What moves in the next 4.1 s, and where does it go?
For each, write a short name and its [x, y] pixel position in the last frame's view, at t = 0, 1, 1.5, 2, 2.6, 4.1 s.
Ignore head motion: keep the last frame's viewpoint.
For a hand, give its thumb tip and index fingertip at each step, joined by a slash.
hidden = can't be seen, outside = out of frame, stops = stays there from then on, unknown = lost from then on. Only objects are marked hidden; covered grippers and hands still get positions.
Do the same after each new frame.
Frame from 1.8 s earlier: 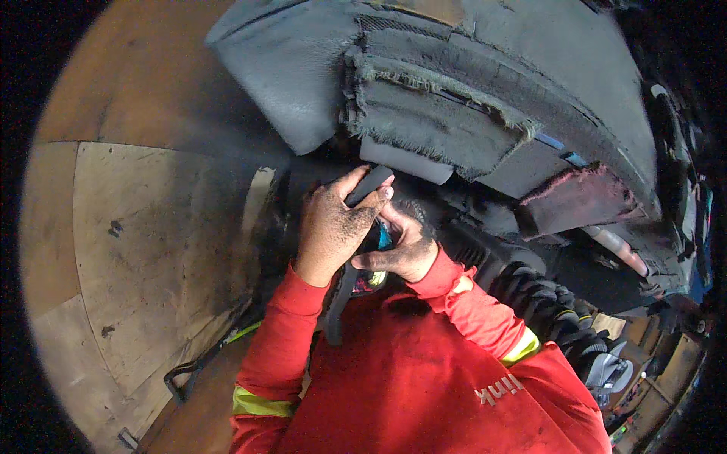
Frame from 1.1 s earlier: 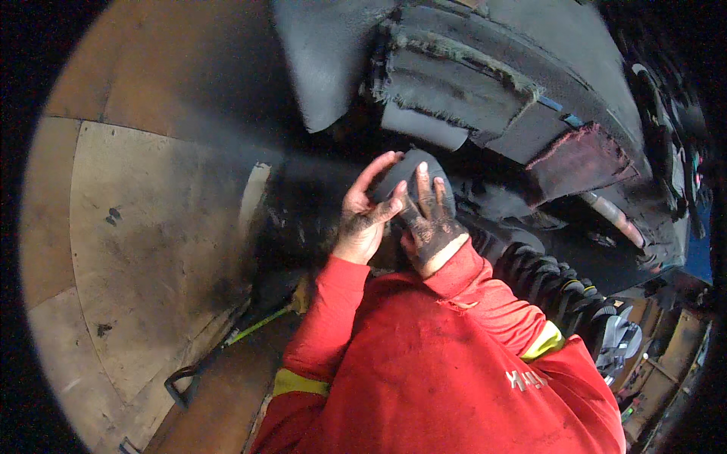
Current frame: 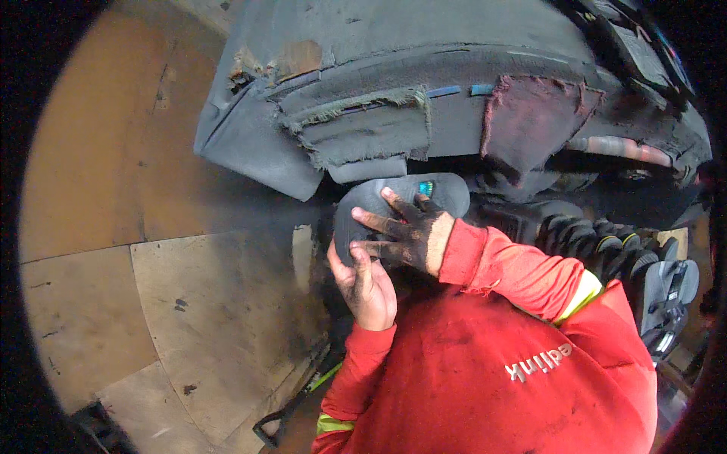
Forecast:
black sandal with tire-tread sole: [398, 210] [410, 232] [393, 204] [392, 207] [383, 208] [365, 244]
left hand: [354, 251]/[341, 227] [328, 258]/[336, 241] [362, 224]/[344, 196] [369, 227]/[348, 201] [369, 226]/[348, 198] [353, 293]/[323, 268]
right hand: [386, 252]/[355, 247] [441, 251]/[439, 220] [460, 187]/[442, 182] [455, 191]/[431, 187] [444, 194]/[417, 192] [428, 195]/[397, 197]

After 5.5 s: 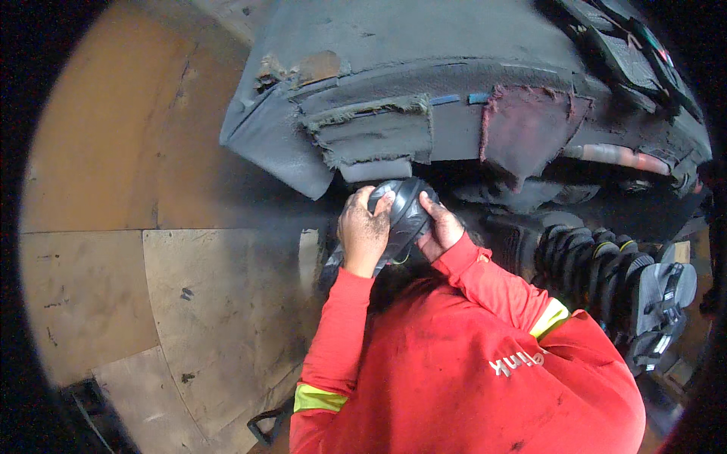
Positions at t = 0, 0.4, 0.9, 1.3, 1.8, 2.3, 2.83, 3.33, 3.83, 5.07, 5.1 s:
black sandal with tire-tread sole: [389, 225] [385, 227] [390, 227] [391, 228] [392, 224] [390, 239] [392, 223] [381, 230] [395, 256] [391, 224] [391, 224]
left hand: [386, 197]/[371, 193] [370, 216]/[359, 211] [372, 216]/[362, 210] [366, 200]/[377, 192] [376, 191]/[378, 181] [374, 216]/[373, 206] [377, 195]/[365, 188] [370, 209]/[353, 202] [381, 231]/[391, 223] [401, 217]/[395, 209] [402, 218]/[395, 209]
right hand: [421, 193]/[407, 191] [404, 195]/[392, 191] [405, 197]/[395, 191] [388, 208]/[386, 193] [405, 211]/[406, 193] [421, 200]/[410, 194] [422, 190]/[404, 188] [408, 189]/[386, 190] [396, 210]/[386, 200] [404, 258]/[397, 203] [406, 255]/[398, 203]

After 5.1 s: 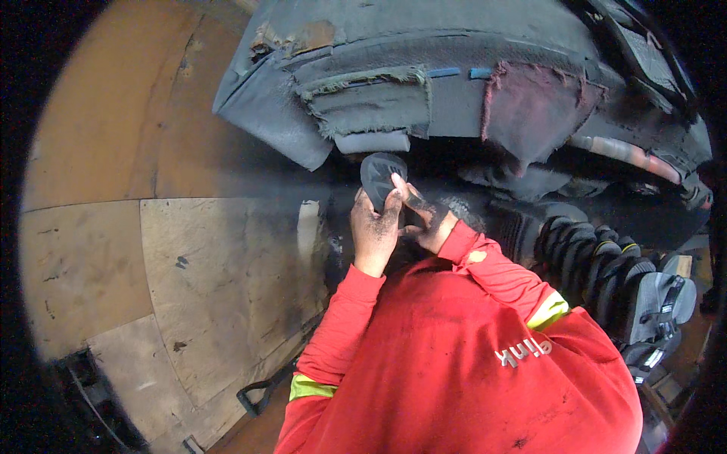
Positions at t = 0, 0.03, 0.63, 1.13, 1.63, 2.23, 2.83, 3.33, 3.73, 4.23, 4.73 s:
black sandal with tire-tread sole: [387, 199] [387, 199] [397, 193] [400, 190] [382, 207] [413, 208] [442, 224] [383, 196] [378, 190] [340, 222] [403, 200]
left hand: [398, 192]/[392, 184] [398, 193]/[393, 184] [407, 192]/[402, 182] [401, 197]/[392, 180] [316, 216]/[326, 200] [352, 175]/[373, 168] [388, 180]/[401, 170] [358, 230]/[350, 193] [365, 219]/[345, 193] [319, 271]/[296, 237] [345, 187]/[361, 177]
right hand: [399, 234]/[395, 178] [402, 231]/[395, 177] [419, 219]/[406, 175] [427, 215]/[392, 177] [431, 218]/[445, 178] [442, 246]/[466, 204] [483, 281]/[500, 249] [457, 176]/[443, 170] [444, 158]/[426, 154] [410, 178]/[392, 170] [426, 213]/[436, 182]

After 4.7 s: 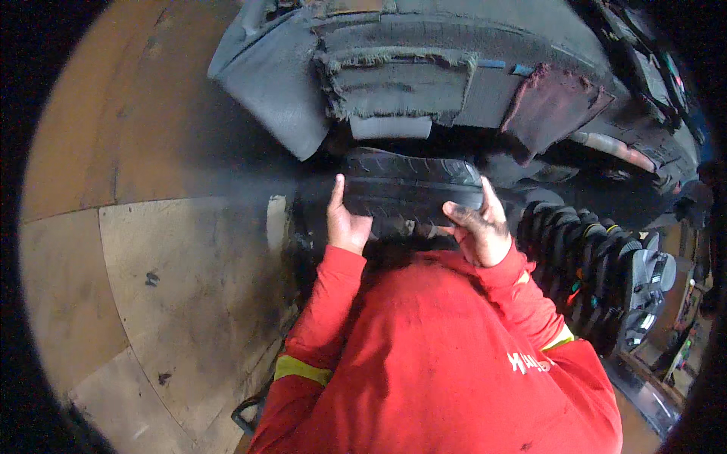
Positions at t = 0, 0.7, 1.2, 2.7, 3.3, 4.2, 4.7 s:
black sandal with tire-tread sole: [410, 191] [432, 177] [392, 183] [357, 197] [375, 216] [396, 207] [406, 206]
left hand: [338, 178]/[353, 167] [367, 161]/[383, 156] [374, 211]/[347, 180] [362, 228]/[312, 197] [347, 270]/[323, 256] [393, 170]/[374, 166] [376, 164]/[385, 160]
right hand: [448, 204]/[452, 172] [456, 193]/[471, 163] [463, 154]/[447, 148] [424, 159]/[395, 158] [412, 175]/[398, 169] [408, 157]/[389, 156] [399, 169]/[396, 154]

